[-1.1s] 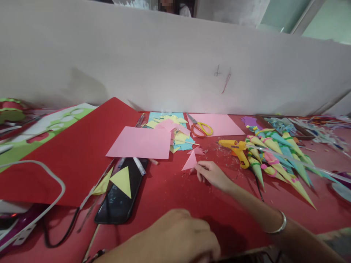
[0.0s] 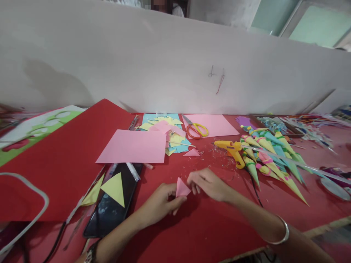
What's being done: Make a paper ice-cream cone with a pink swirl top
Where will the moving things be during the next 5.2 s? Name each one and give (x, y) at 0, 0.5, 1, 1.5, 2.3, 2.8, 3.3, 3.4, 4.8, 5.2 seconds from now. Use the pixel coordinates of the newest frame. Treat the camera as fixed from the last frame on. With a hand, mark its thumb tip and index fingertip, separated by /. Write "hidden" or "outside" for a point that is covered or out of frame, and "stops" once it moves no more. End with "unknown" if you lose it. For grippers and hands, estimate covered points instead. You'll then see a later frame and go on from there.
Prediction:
folded pink paper triangle: (182, 188) (173, 176) (172, 173) (171, 171) (168, 166) (180, 171) (183, 175) (184, 177) stops
thin wooden stick: (180, 143) (177, 140) (175, 137) (187, 148) (194, 149) (202, 167) (203, 174) stops
left hand: (187, 197)/(183, 211) (181, 182)/(179, 188) (177, 177)/(172, 190) (175, 175)/(168, 187) (171, 167)/(162, 181) (181, 178)/(178, 188) (186, 181)/(183, 193) (186, 184)/(183, 198) (182, 184)/(179, 195) (182, 184)/(177, 198)
right hand: (189, 176)/(190, 192) (174, 146)/(174, 142) (173, 141)/(174, 137) (188, 154)/(191, 149) (196, 154)/(193, 154) (192, 172)/(190, 170) (186, 182)/(189, 188) stops

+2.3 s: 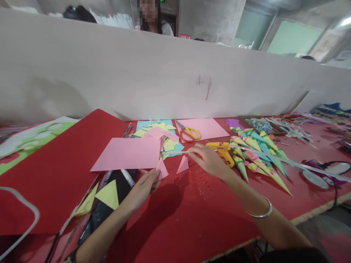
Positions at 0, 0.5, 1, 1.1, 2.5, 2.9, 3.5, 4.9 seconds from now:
folded pink paper triangle: (162, 169) (173, 173) (177, 178) (177, 180) (179, 179) (179, 180) (181, 182) (183, 183)
thin wooden stick: (185, 152) (194, 168) (195, 175) (195, 175) (195, 175) (195, 176) (196, 176) (199, 184)
left hand: (164, 170)/(156, 185) (174, 180)/(172, 190) (179, 183)/(177, 194) (180, 186)/(177, 199) (176, 186)/(173, 197) (175, 186)/(172, 201) (179, 187)/(175, 204) (178, 190)/(174, 193)
right hand: (188, 156)/(185, 157) (185, 174)/(184, 173) (180, 184)/(183, 190) (179, 183)/(182, 189) (181, 183)/(183, 188) (181, 184)/(182, 189) (181, 183)/(184, 189) (181, 187)/(178, 190)

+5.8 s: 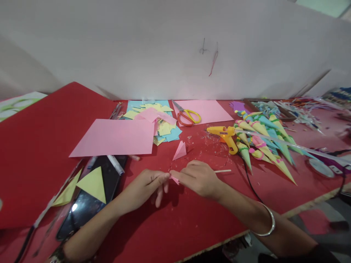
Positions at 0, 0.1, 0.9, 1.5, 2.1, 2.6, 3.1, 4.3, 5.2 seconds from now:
folded pink paper triangle: (175, 179) (174, 180) (173, 172) (171, 173) (174, 174) (174, 167) (173, 167) (179, 173) (177, 175)
thin wooden stick: (200, 174) (199, 175) (200, 173) (203, 163) (198, 164) (195, 163) (198, 162) (194, 167) (198, 171)
left hand: (171, 174)/(166, 195) (171, 174)/(165, 196) (169, 169)/(165, 189) (170, 168)/(170, 189) (171, 177)/(163, 191) (168, 175)/(168, 174) (170, 174)/(171, 181) (170, 174)/(173, 187) (167, 173)/(165, 186)
right hand: (178, 179)/(169, 175) (176, 181)/(170, 178) (178, 177)/(172, 173) (180, 173)/(173, 168) (175, 176)/(171, 174) (179, 170)/(178, 166) (178, 172)/(173, 170) (177, 174)/(174, 177) (180, 173)/(171, 174)

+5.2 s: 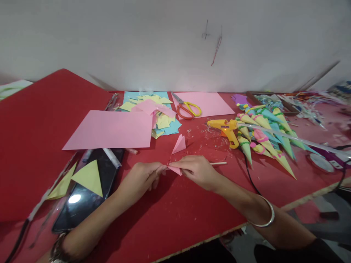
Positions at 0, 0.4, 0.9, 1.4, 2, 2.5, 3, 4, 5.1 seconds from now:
folded pink paper triangle: (175, 169) (171, 172) (175, 170) (169, 169) (170, 171) (169, 174) (171, 171) (168, 158) (157, 151)
thin wooden stick: (197, 165) (200, 166) (197, 167) (200, 168) (199, 168) (202, 167) (201, 167) (199, 160) (199, 146)
left hand: (165, 167)/(163, 180) (165, 162)/(161, 181) (168, 171)/(162, 177) (167, 164)/(160, 183) (169, 169)/(156, 188) (169, 168)/(157, 190) (168, 168)/(160, 189) (159, 162)/(157, 166) (162, 164)/(161, 167)
right hand: (179, 167)/(169, 168) (177, 170)/(171, 166) (176, 170)/(170, 170) (179, 171)/(172, 166) (174, 174)/(171, 171) (177, 173)/(173, 171) (175, 173)/(175, 169) (180, 163)/(175, 157) (187, 146)/(185, 150)

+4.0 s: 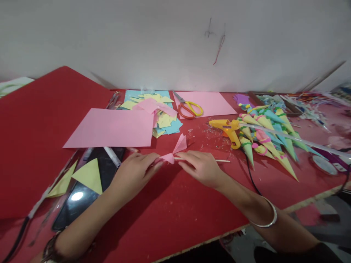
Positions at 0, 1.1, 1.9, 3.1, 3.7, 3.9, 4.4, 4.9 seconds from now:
folded pink paper triangle: (168, 158) (157, 150) stops
folded pink paper triangle: (180, 144) (179, 149) (169, 157) (175, 161) (175, 164) stops
thin wooden stick: (200, 160) (200, 146) (193, 161) (194, 163) (194, 165) stops
left hand: (160, 162)/(157, 166) (163, 163)/(161, 166) (166, 163)/(167, 175) (168, 168)/(165, 179) (165, 170)/(169, 177) (166, 171)/(169, 179) (161, 174)/(162, 175) (167, 170)/(158, 180)
right hand: (180, 162)/(176, 157) (188, 145)/(186, 150) (173, 168)/(169, 146) (172, 169)/(173, 170) (173, 171)/(165, 170) (171, 171)/(163, 170) (175, 170)/(168, 172) (173, 172)/(167, 173)

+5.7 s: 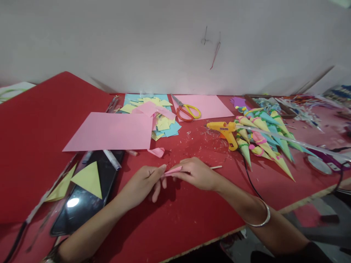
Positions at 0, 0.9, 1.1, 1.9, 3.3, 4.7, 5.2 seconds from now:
folded pink paper triangle: (173, 171) (175, 167) (174, 173) (170, 171) (167, 173) hidden (159, 172)
thin wooden stick: (193, 171) (194, 169) (196, 170) (198, 168) (199, 163) (190, 156) (185, 108)
left hand: (169, 166)/(166, 190) (168, 171)/(154, 185) (168, 169)/(158, 187) (169, 167)/(160, 188) (166, 165)/(158, 186) unknown
right hand: (171, 175)/(164, 178) (171, 173)/(166, 176) (172, 175)/(168, 174) (173, 173)/(171, 170) (175, 167)/(174, 166) (186, 158)/(175, 154) (178, 131)/(176, 120)

